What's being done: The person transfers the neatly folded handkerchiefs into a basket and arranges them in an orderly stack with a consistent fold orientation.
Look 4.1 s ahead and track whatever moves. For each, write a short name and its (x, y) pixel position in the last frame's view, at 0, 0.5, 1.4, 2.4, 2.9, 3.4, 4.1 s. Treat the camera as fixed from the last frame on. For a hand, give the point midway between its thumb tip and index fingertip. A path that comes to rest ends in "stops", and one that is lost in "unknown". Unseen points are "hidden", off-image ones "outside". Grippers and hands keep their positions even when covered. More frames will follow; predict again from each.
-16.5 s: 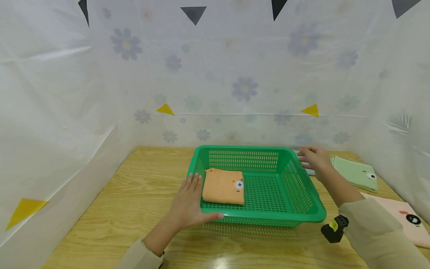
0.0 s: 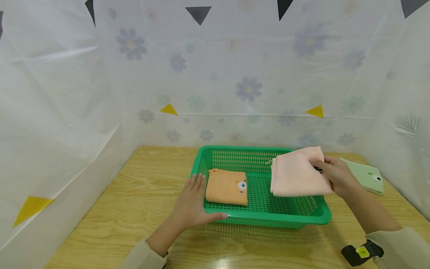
pink folded handkerchief: (300, 173) (294, 178) (284, 188) (277, 196) (276, 198) stops
right hand: (309, 158) (304, 161) (292, 171) (285, 179) (284, 187) (288, 178) (292, 170)

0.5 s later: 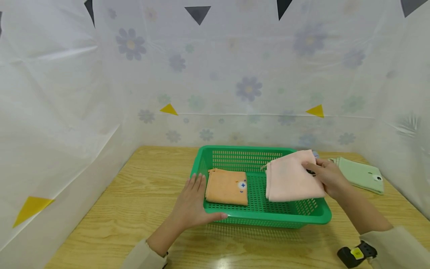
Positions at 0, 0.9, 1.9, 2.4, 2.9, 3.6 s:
pink folded handkerchief: (294, 178) (284, 188) (277, 195) (276, 198) stops
right hand: (304, 160) (292, 170) (285, 179) (284, 187) (287, 178) (292, 170)

